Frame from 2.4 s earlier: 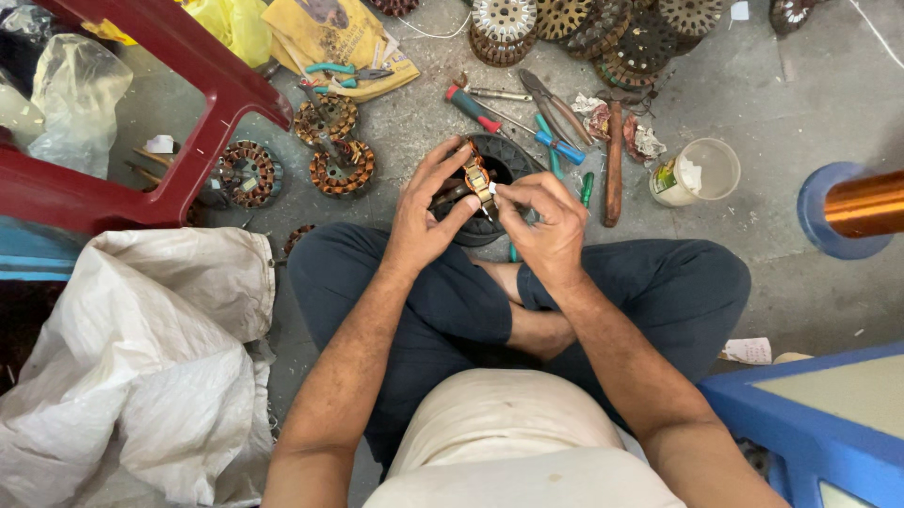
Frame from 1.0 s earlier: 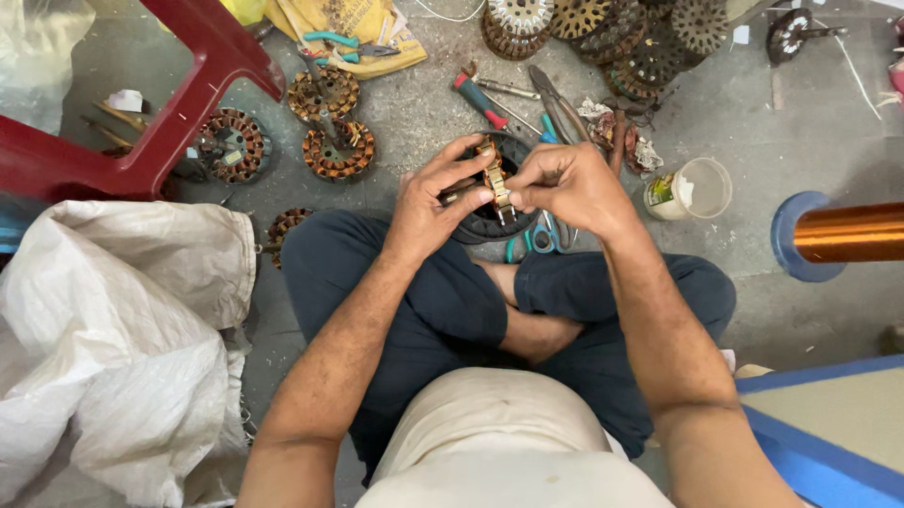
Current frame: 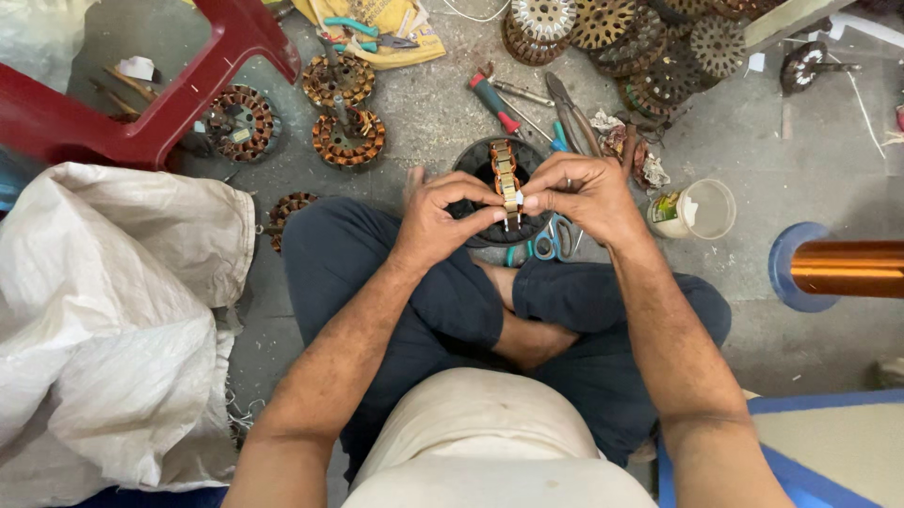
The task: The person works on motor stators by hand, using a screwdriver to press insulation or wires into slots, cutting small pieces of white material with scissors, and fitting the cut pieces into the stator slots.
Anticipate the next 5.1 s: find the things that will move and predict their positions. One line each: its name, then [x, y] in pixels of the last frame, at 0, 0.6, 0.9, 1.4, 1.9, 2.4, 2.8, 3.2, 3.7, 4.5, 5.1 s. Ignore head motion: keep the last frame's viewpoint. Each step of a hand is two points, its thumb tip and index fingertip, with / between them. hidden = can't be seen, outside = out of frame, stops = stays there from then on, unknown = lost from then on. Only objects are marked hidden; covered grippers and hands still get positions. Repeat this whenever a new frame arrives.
small green-handled screwdriver: [594, 231] [594, 231] [594, 231] [594, 231] [581, 217] [620, 212] [624, 233] [628, 242] [592, 243] [585, 214] [579, 243]
left hand: [502, 217]/[493, 202] [496, 209]/[489, 200] [491, 202]/[487, 191] [491, 209]/[476, 148] [500, 214]/[497, 151] [512, 236]/[507, 144] [524, 244]/[511, 134] [520, 249]/[515, 153] [502, 224]/[507, 152] [495, 223]/[511, 160] [494, 223]/[508, 161]
right hand: [529, 201]/[527, 188] [520, 204]/[521, 193] [512, 198]/[519, 189] [577, 206]/[584, 202] [583, 230]/[589, 222] [595, 221]/[608, 204] [581, 226]/[599, 210] [567, 228]/[595, 213] [541, 226]/[568, 215] [535, 211]/[567, 198] [532, 223]/[559, 223]

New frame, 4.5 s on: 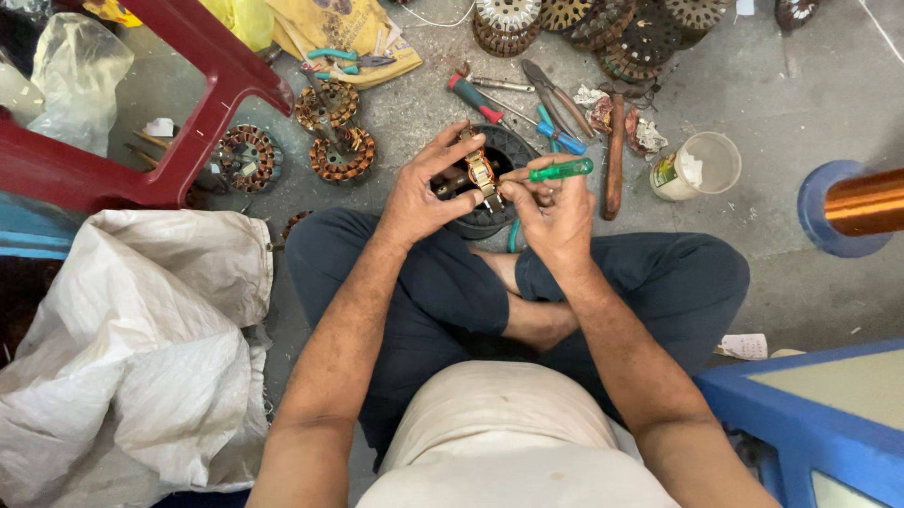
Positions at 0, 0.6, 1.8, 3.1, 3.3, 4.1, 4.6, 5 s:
small green-handled screwdriver: [544, 174] [545, 204] [535, 177] [585, 177] stops
small white insulation piece: hidden hidden hidden hidden hidden hidden [728, 130] [555, 224]
left hand: [475, 203]/[478, 139] [475, 202]/[476, 140] [488, 204]/[465, 189] [440, 156]/[440, 147] [417, 143]/[422, 136] [410, 137]/[411, 138] [439, 147]/[437, 139] [554, 241]/[552, 216]
right hand: [510, 185]/[537, 166] [507, 196]/[531, 191] [498, 177]/[507, 168] [590, 189]/[600, 167] [678, 146]/[683, 141] [680, 157]/[696, 154] [717, 132]/[713, 144] [556, 236]/[558, 232]

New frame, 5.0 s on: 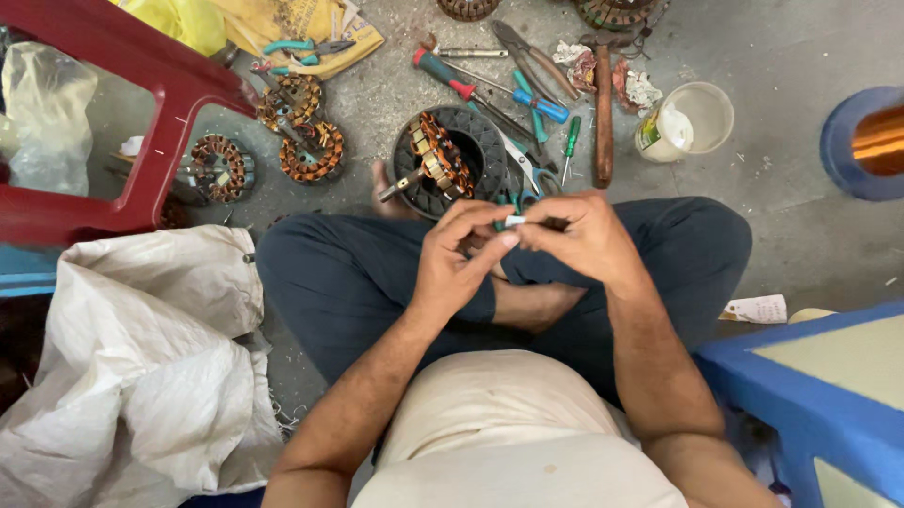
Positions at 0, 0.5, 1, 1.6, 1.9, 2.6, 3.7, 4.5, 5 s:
blue-handled scissors: [525, 168] [528, 169] [526, 172] [505, 243] [506, 244] [510, 237] [507, 239] [521, 167] [524, 163]
small white insulation piece: [514, 222] [473, 221] [462, 207] [476, 194] [476, 193] [471, 188] [473, 193] [455, 232] [488, 253]
left hand: [511, 241]/[507, 215] [470, 231]/[468, 209] [459, 214]/[455, 192] [472, 195]/[471, 181] [473, 195]/[472, 181] [470, 194]/[470, 171] [469, 195]/[470, 180] [450, 239]/[446, 220] [481, 259]/[482, 249]
right hand: [519, 233]/[521, 227] [533, 200]/[539, 178] [527, 200]/[531, 167] [509, 318]/[511, 241] [506, 318]/[511, 242] [509, 308]/[514, 236] [509, 312]/[513, 239] [513, 198]/[511, 178] [499, 254]/[500, 245]

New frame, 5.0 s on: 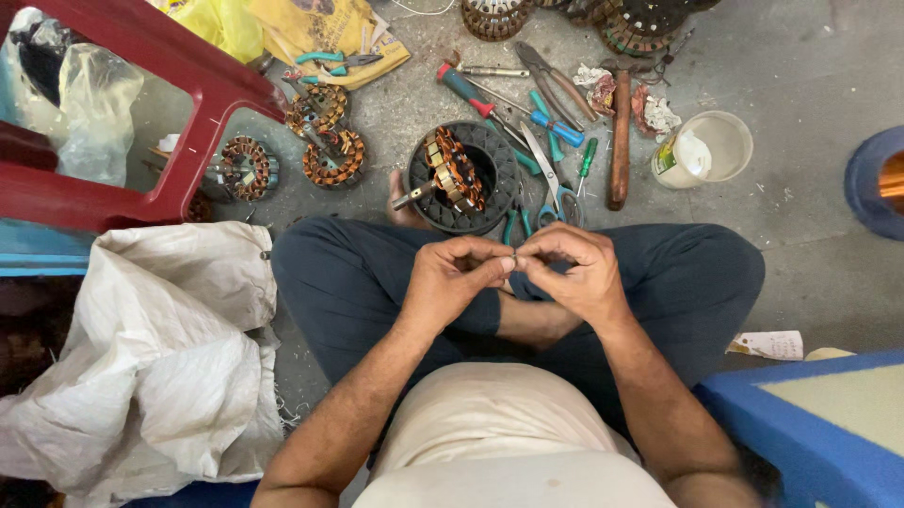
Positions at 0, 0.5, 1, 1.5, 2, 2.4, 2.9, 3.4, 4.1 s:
copper-wound motor stator with shaft: [452, 169] [452, 169] [452, 169] [452, 169] [452, 169] [452, 169] [452, 169] [469, 175] [467, 182]
small white insulation piece: [514, 258] [514, 258] [512, 255] [516, 262] [514, 261] [511, 259] [499, 201] [491, 189] [483, 194]
left hand: [507, 264]/[508, 253] [504, 262]/[508, 250] [505, 260]/[508, 249] [506, 265]/[509, 256] [506, 264]/[508, 256] [503, 265]/[504, 254] [477, 220]/[470, 189] [471, 208]/[461, 150] [468, 202]/[461, 157]
right hand: [524, 260]/[526, 251] [526, 264]/[525, 248] [522, 259]/[523, 244] [527, 265]/[530, 251] [530, 267]/[525, 250] [525, 263]/[522, 251] [509, 216]/[505, 194] [499, 198]/[499, 184] [493, 204]/[488, 197]

